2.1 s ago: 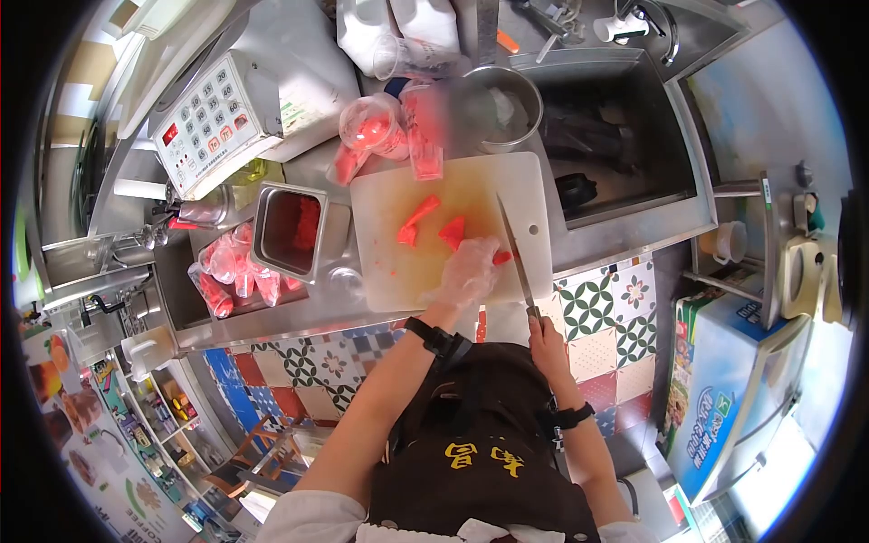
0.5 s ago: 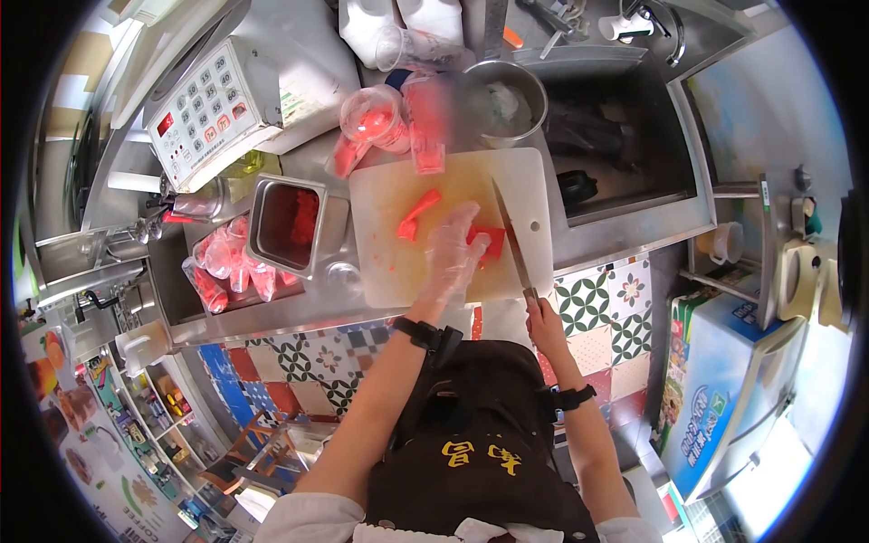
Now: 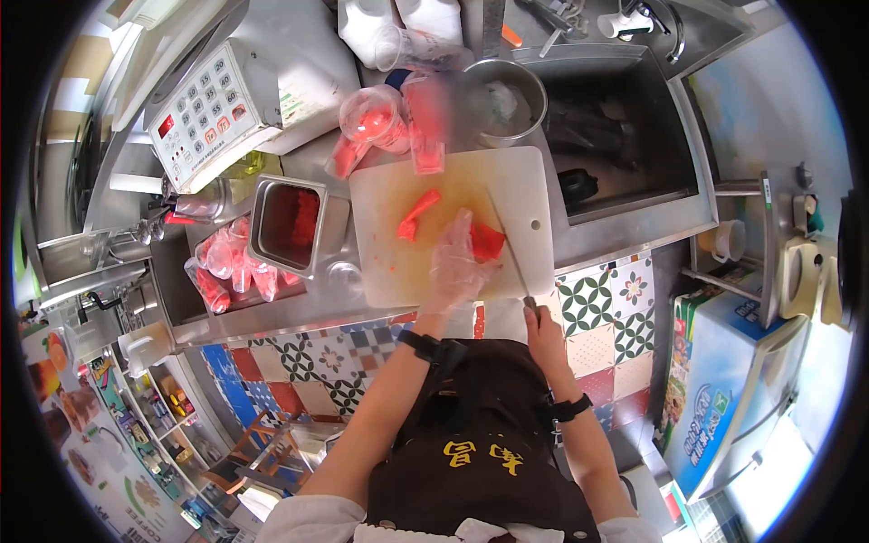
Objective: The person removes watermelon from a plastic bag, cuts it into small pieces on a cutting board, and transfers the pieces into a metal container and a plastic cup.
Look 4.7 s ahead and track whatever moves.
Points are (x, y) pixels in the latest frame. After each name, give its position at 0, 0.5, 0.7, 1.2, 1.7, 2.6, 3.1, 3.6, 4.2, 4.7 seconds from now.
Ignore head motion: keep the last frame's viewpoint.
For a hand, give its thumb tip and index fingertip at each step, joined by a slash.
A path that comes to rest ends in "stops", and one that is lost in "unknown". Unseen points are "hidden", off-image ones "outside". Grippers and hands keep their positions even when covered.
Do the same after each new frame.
long kitchen knife: (515, 258) (523, 248) (523, 249) (521, 256) (525, 258) (532, 255) (532, 254) (525, 248) (508, 250) (505, 250)
left hand: (491, 261)/(463, 217) (502, 254)/(501, 217) (481, 243)/(481, 205) (477, 261)/(482, 231) (489, 249)/(500, 206) (502, 242)/(516, 224) (494, 264)/(516, 235) (497, 237)/(492, 215) (494, 249)/(489, 236) (494, 247)/(489, 237)
right hand: (528, 310)/(534, 318) (539, 300)/(542, 310) (540, 303)/(544, 313) (536, 308)/(539, 317) (541, 308)/(543, 318) (546, 306)/(546, 316) (545, 307)/(545, 316) (538, 300)/(540, 311) (523, 297)/(529, 301) (514, 308)/(520, 308)

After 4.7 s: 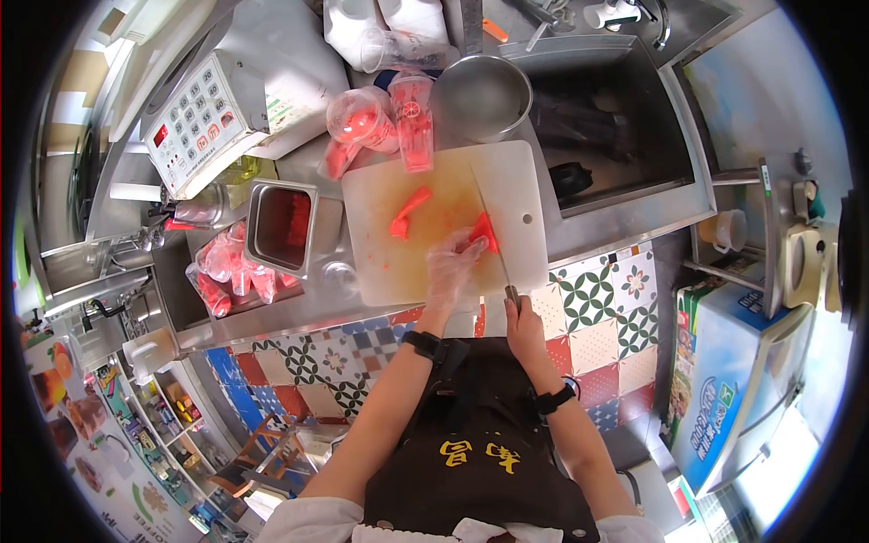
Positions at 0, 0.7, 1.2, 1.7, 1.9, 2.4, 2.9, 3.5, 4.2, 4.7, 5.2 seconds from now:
long kitchen knife: (497, 244) (498, 244) (489, 235) (489, 234) (486, 235) (484, 227) (478, 232) (479, 231) (519, 234) (512, 225) (495, 235)
left hand: (484, 241)/(480, 232) (482, 242)/(475, 232) (479, 240)/(474, 231) (479, 239)/(476, 230) (478, 241)/(475, 231) (477, 243)/(472, 232) (470, 250)/(462, 235) (462, 256)/(453, 231) (476, 253)/(482, 225) (499, 255)/(490, 217) (480, 250)/(475, 229)
right hand: (507, 303)/(514, 303) (506, 296)/(514, 298) (500, 296)/(507, 299) (497, 293)/(506, 296) (492, 291)/(502, 294) (491, 287)/(499, 290) (482, 287)/(493, 288) (490, 293)/(496, 293) (526, 292)/(530, 297) (519, 279)/(525, 284) (501, 290)/(511, 293)

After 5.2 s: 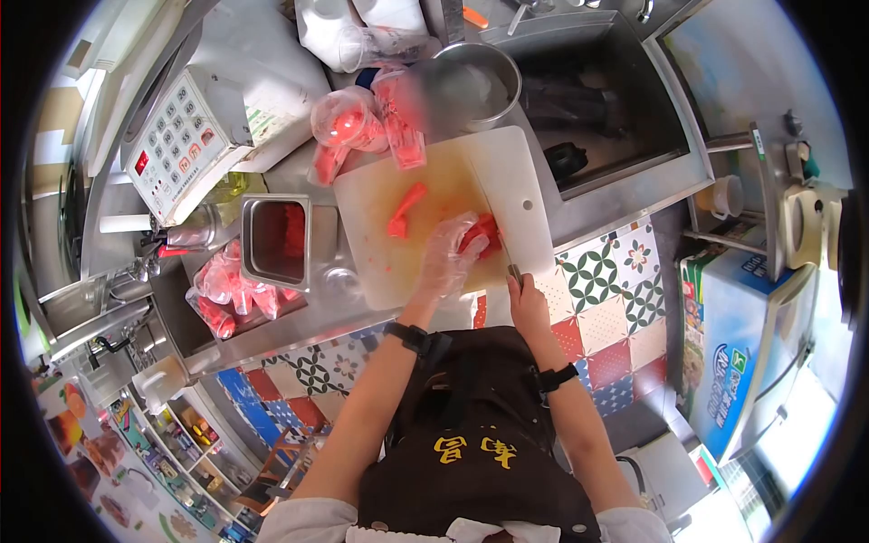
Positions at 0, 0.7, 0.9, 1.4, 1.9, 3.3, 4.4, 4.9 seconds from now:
long kitchen knife: (497, 225) (485, 236) (480, 229) (473, 234) (463, 240) (487, 237) (474, 289) (528, 240)
triangular watermelon chunk: (479, 235) (481, 238) (482, 238) (481, 238) (481, 238) (479, 226) (387, 217) hidden
left hand: (484, 243)/(477, 222) (470, 247)/(458, 227) (472, 247)/(464, 227) (454, 253)/(442, 234) (438, 254)/(429, 233) (494, 223)/(488, 203) (352, 203)/(373, 188) (264, 222)/(255, 210)
right hand: (510, 280)/(520, 282) (496, 288)/(509, 292) (491, 290)/(504, 293) (483, 294)/(496, 296) (474, 296)/(489, 298) (483, 302)/(491, 293) (523, 352)/(528, 335) (529, 307)/(537, 313)

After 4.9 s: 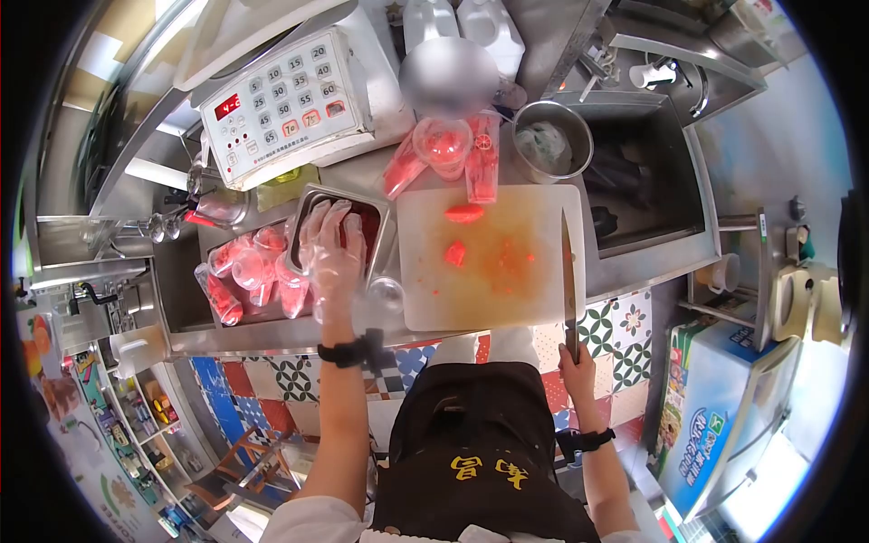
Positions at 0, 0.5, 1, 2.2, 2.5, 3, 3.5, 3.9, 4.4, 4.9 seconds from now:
long kitchen knife: (569, 288) (543, 287) (535, 287) (539, 290) (532, 289) (558, 289) (542, 287) (533, 285) (527, 287) (559, 281)
small watermelon chunk: (455, 254) (464, 250) (516, 260) (525, 260) (525, 257) (529, 259) (533, 273) stops
left hand: (350, 217)/(344, 202) (474, 257)/(462, 237) (508, 249)/(511, 243) (530, 281)/(520, 252) (519, 280)/(512, 252) (519, 262)/(533, 241) (536, 292)/(529, 266) (535, 291)/(537, 269) (514, 289)/(506, 263) (530, 282)/(534, 257)
right hand: (562, 346)/(566, 353) (545, 345)/(549, 348) (540, 346)/(546, 348) (544, 337)/(555, 341) (541, 339)/(551, 342) (559, 346)/(565, 349) (546, 336)/(555, 337) (542, 335)/(552, 337) (538, 336)/(550, 337) (556, 334)/(561, 337)

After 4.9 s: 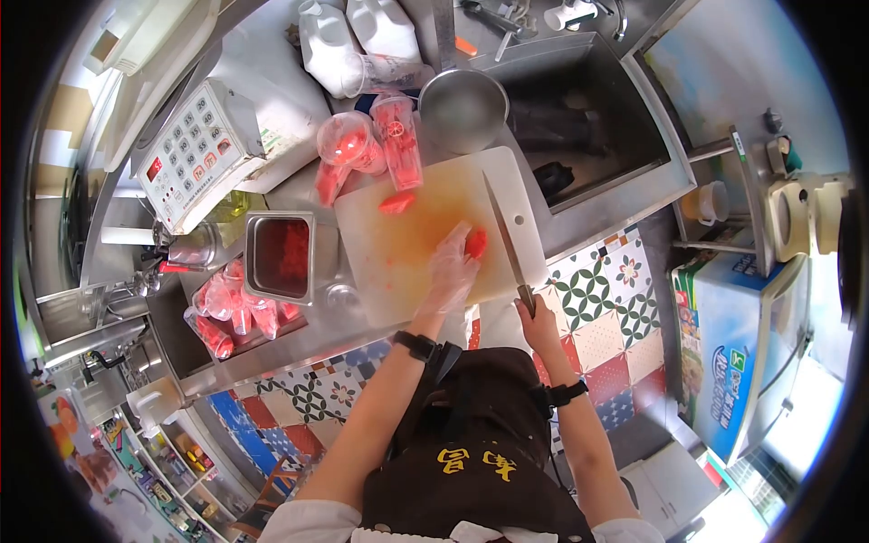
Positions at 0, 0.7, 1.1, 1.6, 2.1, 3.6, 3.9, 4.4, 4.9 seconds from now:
long kitchen knife: (509, 247) (422, 269) (316, 252) (495, 245) (495, 255) (462, 246) (456, 251) stops
small watermelon chunk: (475, 243) (392, 259) hidden hidden hidden hidden hidden hidden hidden
long watermelon strip: (396, 202) (396, 202) (396, 202) (404, 200) (448, 243) (440, 242) (443, 245) stops
left hand: (474, 255)/(473, 228) (405, 272)/(388, 248) (263, 271)/(241, 259) (402, 218)/(392, 194) (455, 256)/(440, 235) (405, 212)/(438, 226) (409, 213)/(445, 230) stops
right hand: (516, 303)/(525, 305) (455, 328)/(470, 320) (357, 303)/(369, 292) (516, 310)/(525, 306) (511, 307)/(521, 307) (489, 315)/(499, 310) stops

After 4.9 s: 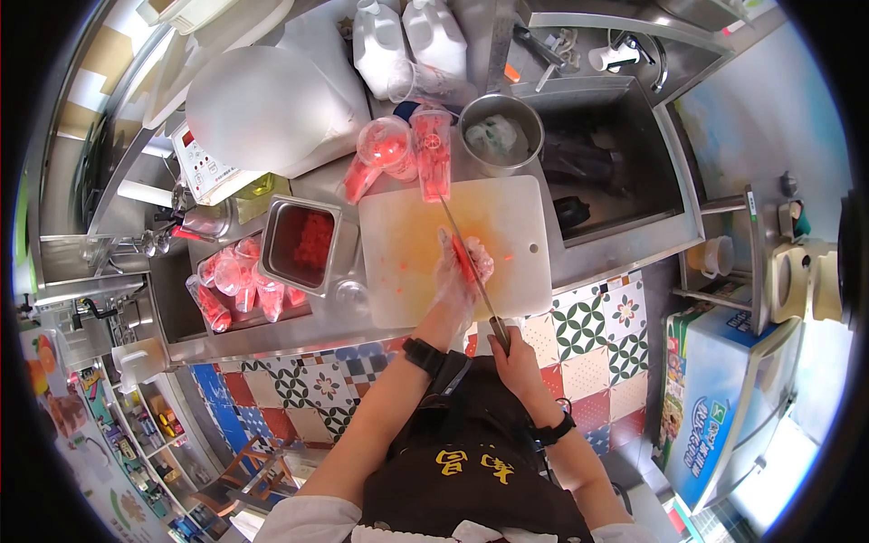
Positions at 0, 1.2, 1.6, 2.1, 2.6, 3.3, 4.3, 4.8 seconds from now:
long kitchen knife: (477, 274) (460, 273) (461, 277) (463, 273) (460, 274) (458, 273) (476, 280) (469, 273)
long watermelon strip: (464, 262) (450, 267) stops
left hand: (436, 229)/(468, 252) (450, 279)/(444, 266) (455, 284)/(445, 268) (457, 284)/(447, 266) (457, 285)/(443, 264) (452, 286)/(442, 265) (429, 273)/(420, 264) (439, 279)/(433, 266)
right hand: (492, 339)/(502, 335) (476, 319)/(488, 316) (479, 326)/(491, 322) (480, 327)/(488, 324) (476, 328)/(486, 325) (473, 323)/(484, 321) (494, 330)/(505, 330) (492, 316)/(499, 316)

